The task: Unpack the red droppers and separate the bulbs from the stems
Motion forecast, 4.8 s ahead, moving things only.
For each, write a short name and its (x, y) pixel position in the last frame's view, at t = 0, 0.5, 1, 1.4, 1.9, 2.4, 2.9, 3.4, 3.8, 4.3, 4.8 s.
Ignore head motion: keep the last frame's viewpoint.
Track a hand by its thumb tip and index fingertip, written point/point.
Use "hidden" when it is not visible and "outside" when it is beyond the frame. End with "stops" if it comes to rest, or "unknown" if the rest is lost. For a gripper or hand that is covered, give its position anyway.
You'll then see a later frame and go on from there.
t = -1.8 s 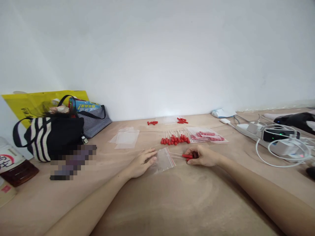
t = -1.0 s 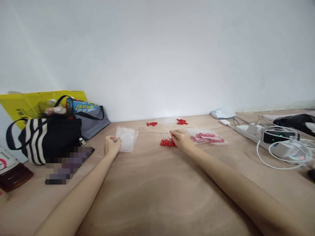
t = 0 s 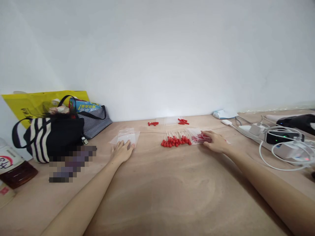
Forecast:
clear zip bag: (207, 137) (206, 135) (168, 163) (161, 164) (161, 165) (161, 166) (161, 166) (162, 167) (162, 166) (163, 164) (163, 162)
left hand: (134, 144)/(130, 141) (136, 148)/(134, 144) (139, 152)/(140, 146) (160, 163)/(164, 152) (170, 162)/(174, 154) (169, 161)/(173, 152) (169, 161)/(173, 158) (168, 158)/(173, 160) (168, 159)/(170, 164) (162, 161)/(166, 151) (160, 166)/(163, 154)
right hand: (205, 142)/(201, 133) (213, 130)/(209, 130) (176, 143)/(180, 149) (174, 156)/(176, 152) (176, 166)/(174, 167) (172, 163)/(174, 165) (176, 167)/(171, 165) (175, 160)/(171, 163) (173, 161)/(174, 165) (178, 164)/(176, 166) (170, 164)/(170, 161)

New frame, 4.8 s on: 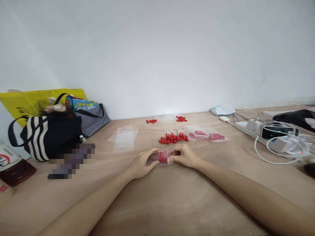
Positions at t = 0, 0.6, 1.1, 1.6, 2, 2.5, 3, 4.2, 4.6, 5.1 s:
bunch of red droppers: hidden (166, 157) (172, 157) (175, 154) (173, 153) (168, 154) (173, 154) (189, 132) (179, 130) (180, 134)
right hand: (167, 160)/(167, 157) (170, 158)/(168, 157) (167, 164)/(164, 157) (178, 160)/(170, 151) (170, 158)/(167, 154) (167, 156)/(166, 156) (170, 160)/(166, 151) (191, 132)/(191, 132) (177, 131)/(176, 131) (176, 134)/(177, 129)

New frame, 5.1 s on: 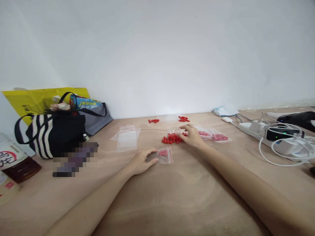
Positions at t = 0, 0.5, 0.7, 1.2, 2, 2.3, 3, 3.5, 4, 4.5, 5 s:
clear zip bag: (160, 156) (160, 156) (160, 156) (161, 156) (162, 158) (159, 159) (127, 141) (129, 137) stops
bunch of red droppers: (163, 153) (163, 153) (163, 153) (165, 154) (192, 134) (174, 130) (166, 138) hidden hidden hidden hidden
red dropper: hidden (146, 123) (146, 123) (146, 123) (146, 123) (146, 123) (146, 123) (146, 122) (152, 132) (158, 141) (157, 142)
clear zip bag: hidden hidden hidden hidden hidden hidden (201, 134) (201, 134) (201, 134) (200, 134) (189, 127)
red dropper bulb: hidden hidden hidden hidden hidden hidden hidden hidden hidden (154, 125) (148, 131)
left hand: (157, 160)/(159, 152) (158, 160)/(159, 151) (158, 160)/(159, 151) (158, 160)/(160, 150) (159, 164)/(161, 151) (154, 152)/(151, 150) (119, 141)/(116, 144) (146, 128)/(148, 126) (152, 122)/(154, 122) (158, 136)/(155, 142) (154, 137)/(154, 140)
right hand: (179, 134)/(179, 129) (172, 155)/(169, 157) (167, 157)/(165, 154) (164, 162)/(164, 154) (194, 133)/(192, 130) (173, 131)/(170, 129) (164, 144)/(162, 140) (188, 153)/(179, 148) (205, 142)/(200, 131) (206, 134)/(206, 136) (204, 123)/(204, 124)

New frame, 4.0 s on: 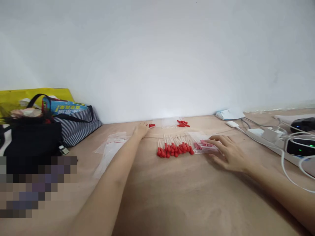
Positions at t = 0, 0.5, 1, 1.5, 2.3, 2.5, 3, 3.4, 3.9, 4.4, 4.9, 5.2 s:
red dropper: (145, 143) (153, 154) (153, 155) (153, 155) (153, 155) (153, 155) (146, 150) (141, 146) (155, 151) hidden hidden hidden
clear zip bag: (205, 144) (204, 144) (191, 138) (162, 172) (160, 174) (160, 174) (161, 173) (159, 174) stops
red dropper bulb: hidden (132, 135) (132, 135) (135, 134) (139, 134) (145, 137) (155, 125) (151, 127) (151, 127) hidden hidden hidden
red dropper bulb: hidden (149, 133) (142, 141) (141, 142) (141, 142) (143, 142) (157, 126) (157, 128) (157, 128) hidden hidden hidden
left hand: (147, 129)/(149, 128) (154, 146)/(151, 154) (149, 149)/(148, 152) (140, 142)/(141, 140) (138, 138)/(137, 138) (144, 141)/(143, 145) (156, 125)/(155, 125) (144, 149)/(141, 148) (152, 146)/(151, 148) (159, 183)/(161, 168) (161, 181)/(163, 172) (172, 169)/(180, 168)
right hand: (212, 155)/(205, 142) (212, 146)/(211, 147) (212, 135)/(211, 135) (182, 171)/(181, 174) (180, 178)/(180, 179) (180, 178)/(180, 179) (180, 178)/(179, 178) (179, 184)/(179, 180) (183, 178)/(179, 180) (181, 176)/(176, 178) (180, 170)/(182, 173) (176, 175)/(177, 175)

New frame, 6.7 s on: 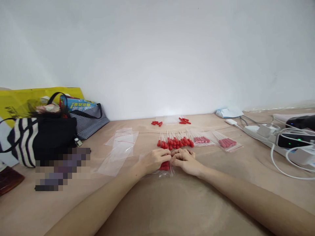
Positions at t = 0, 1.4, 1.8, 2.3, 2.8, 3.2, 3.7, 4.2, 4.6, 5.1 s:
bunch of red droppers: hidden hidden (168, 164) (175, 164) (180, 158) (197, 145) (157, 152) (154, 142) (157, 145) (160, 145)
left hand: (169, 159)/(170, 164) (159, 169)/(162, 158) (159, 170)/(162, 159) (159, 170)/(162, 160) (158, 170)/(161, 160) (158, 171)/(161, 160) (166, 144)/(167, 148) (159, 138)/(157, 140) (160, 141)/(156, 140) (154, 142)/(152, 143)
right hand: (171, 161)/(173, 168) (170, 174)/(169, 160) (168, 176)/(170, 163) (178, 172)/(174, 163) (178, 164)/(176, 159) (194, 147)/(194, 143) (168, 157)/(157, 155) (186, 156)/(184, 157) (181, 164)/(178, 161) (180, 164)/(180, 164)

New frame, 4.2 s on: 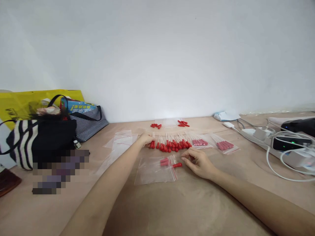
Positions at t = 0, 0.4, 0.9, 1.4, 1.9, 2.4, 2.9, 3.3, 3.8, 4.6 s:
clear zip bag: (156, 170) (156, 170) (156, 170) (159, 169) (160, 171) (160, 171) (160, 170) (159, 170) (157, 170) (149, 170)
bunch of red droppers: (164, 162) (164, 162) (164, 162) (166, 163) (168, 168) (177, 168) (191, 165) (193, 164) (196, 164) (191, 161)
left hand: (158, 140)/(156, 142) (159, 144)/(156, 143) (153, 144)/(151, 145) (157, 176)/(161, 161) (157, 176)/(160, 161) (157, 177)/(159, 161) (156, 177)/(159, 161) (156, 177)/(158, 161) (155, 177)/(157, 161) (174, 177)/(182, 174)
right hand: (184, 159)/(183, 160) (180, 167)/(177, 163) (179, 166)/(178, 166) (167, 170)/(168, 168) (170, 177)/(166, 167) (174, 176)/(169, 167) (191, 171)/(185, 166) (193, 169)/(189, 166) (196, 169)/(192, 167) (189, 165)/(185, 161)

